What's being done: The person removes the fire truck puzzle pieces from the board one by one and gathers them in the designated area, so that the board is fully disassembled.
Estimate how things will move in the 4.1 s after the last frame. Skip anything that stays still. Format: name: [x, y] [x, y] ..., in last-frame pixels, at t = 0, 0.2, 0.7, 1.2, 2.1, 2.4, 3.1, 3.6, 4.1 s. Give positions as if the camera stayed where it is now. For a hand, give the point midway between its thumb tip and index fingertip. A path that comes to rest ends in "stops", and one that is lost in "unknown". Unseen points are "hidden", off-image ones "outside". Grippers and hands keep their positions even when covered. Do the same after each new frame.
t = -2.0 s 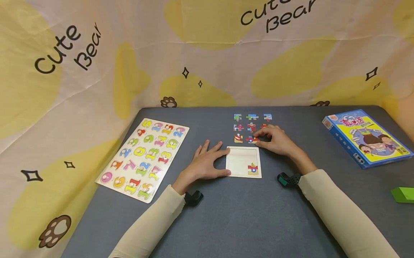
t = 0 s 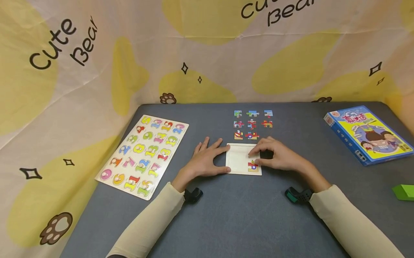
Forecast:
red and yellow fire truck corner puzzle piece: [253, 166] [253, 166] [253, 166] [253, 166] [253, 166] [252, 165] [260, 151] [270, 139] hidden
right hand: [250, 161] [249, 164] [249, 169] [249, 170] [249, 170] [249, 169] [257, 153] [265, 139] unknown

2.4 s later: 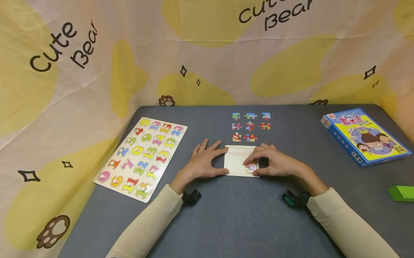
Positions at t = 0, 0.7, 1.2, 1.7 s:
red and yellow fire truck corner puzzle piece: [250, 167] [258, 153] [267, 141] hidden
right hand: [247, 171] [255, 155] [263, 141] unknown

